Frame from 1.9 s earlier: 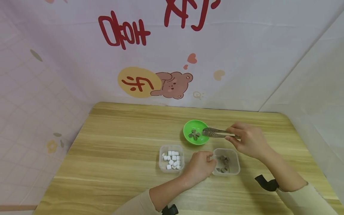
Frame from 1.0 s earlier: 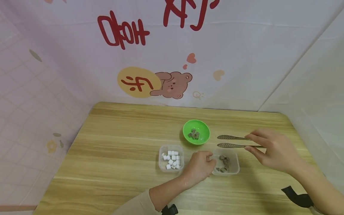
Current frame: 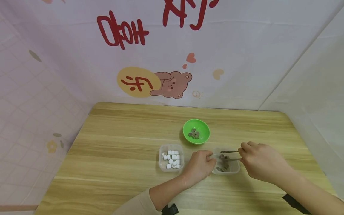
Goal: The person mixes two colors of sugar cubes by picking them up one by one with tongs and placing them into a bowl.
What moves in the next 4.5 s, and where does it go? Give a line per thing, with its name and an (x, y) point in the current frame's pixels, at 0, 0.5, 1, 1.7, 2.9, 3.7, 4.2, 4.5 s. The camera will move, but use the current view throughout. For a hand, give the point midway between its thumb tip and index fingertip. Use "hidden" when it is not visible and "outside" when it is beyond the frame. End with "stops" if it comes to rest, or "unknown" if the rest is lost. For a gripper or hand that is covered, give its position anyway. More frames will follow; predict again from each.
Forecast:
metal tongs: (235, 156) (232, 155) (233, 154) (239, 145) (222, 133) (243, 150) (238, 156) (234, 157)
brown sugar cube: hidden (221, 156) (221, 154) (220, 145) (206, 134) hidden hidden hidden
left hand: (216, 157) (216, 158) (216, 158) (216, 158) (214, 164) (216, 159) stops
right hand: (247, 160) (244, 160) (243, 157) (248, 149) (230, 136) (252, 150) (251, 158) (248, 160)

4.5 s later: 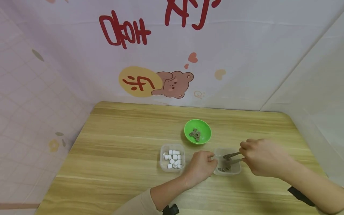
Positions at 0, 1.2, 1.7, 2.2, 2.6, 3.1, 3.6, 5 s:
metal tongs: (235, 158) (236, 158) (243, 149) (227, 131) (224, 131) (237, 137) (244, 149) (230, 156)
brown sugar cube: hidden (224, 160) (224, 150) (209, 130) (208, 132) hidden hidden hidden
right hand: (249, 160) (244, 160) (254, 152) (236, 134) (230, 133) (244, 139) (253, 149) (249, 157)

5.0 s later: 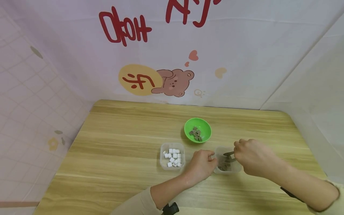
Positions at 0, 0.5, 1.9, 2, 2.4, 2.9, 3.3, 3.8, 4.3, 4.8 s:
metal tongs: (231, 156) (231, 156) (235, 136) (231, 134) (223, 132) (234, 132) (247, 139) (247, 152) (239, 157) (235, 160)
brown sugar cube: hidden (227, 158) (216, 134) (213, 132) (207, 131) hidden hidden hidden hidden hidden
right hand: (250, 157) (251, 158) (243, 140) (239, 138) (231, 134) (242, 134) (256, 141) (254, 153) (250, 158) (251, 159)

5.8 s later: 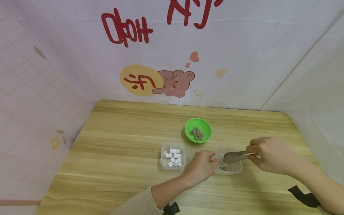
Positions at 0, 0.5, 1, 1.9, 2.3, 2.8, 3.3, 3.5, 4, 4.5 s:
metal tongs: (239, 156) (248, 151) (233, 132) (229, 132) (242, 138) (244, 150) (237, 157) (234, 160) (233, 162) (236, 159)
brown sugar cube: (225, 159) (227, 152) (213, 131) hidden hidden hidden hidden hidden hidden hidden
right hand: (250, 159) (257, 153) (242, 136) (236, 136) (249, 141) (252, 152) (249, 160) stops

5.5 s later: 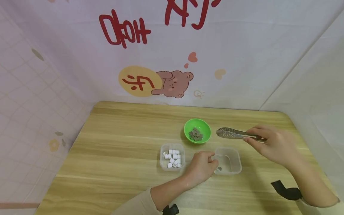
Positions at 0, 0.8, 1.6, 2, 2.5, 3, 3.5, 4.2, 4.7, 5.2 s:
metal tongs: (238, 134) (224, 128) (242, 134) (246, 145) (240, 159) (233, 163) (233, 162) (243, 148) (229, 131) (217, 129)
brown sugar cube: (218, 133) (208, 127) hidden hidden hidden hidden hidden hidden hidden hidden
brown sugar cube: (220, 168) (220, 168) (220, 168) (220, 168) (220, 168) (220, 168) (220, 165) (222, 146) (211, 128) (202, 128)
right hand: (246, 137) (230, 131) (249, 137) (254, 147) (247, 161) (242, 165) (242, 164) (252, 150) (236, 134) (225, 132)

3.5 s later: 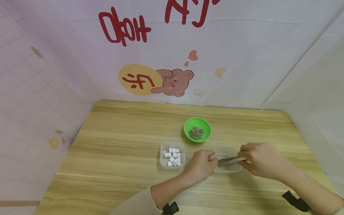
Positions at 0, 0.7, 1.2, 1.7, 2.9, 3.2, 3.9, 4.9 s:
metal tongs: (233, 161) (243, 147) (229, 130) (217, 128) (234, 125) (235, 126) (224, 132) (195, 143)
brown sugar cube: (220, 164) (222, 145) (211, 127) (202, 127) hidden hidden hidden hidden
left hand: (218, 159) (218, 161) (216, 164) (218, 164) (218, 150) (215, 146) (183, 135) (162, 137)
right hand: (241, 163) (252, 149) (236, 133) (225, 131) (241, 130) (241, 131) (229, 134) (200, 144)

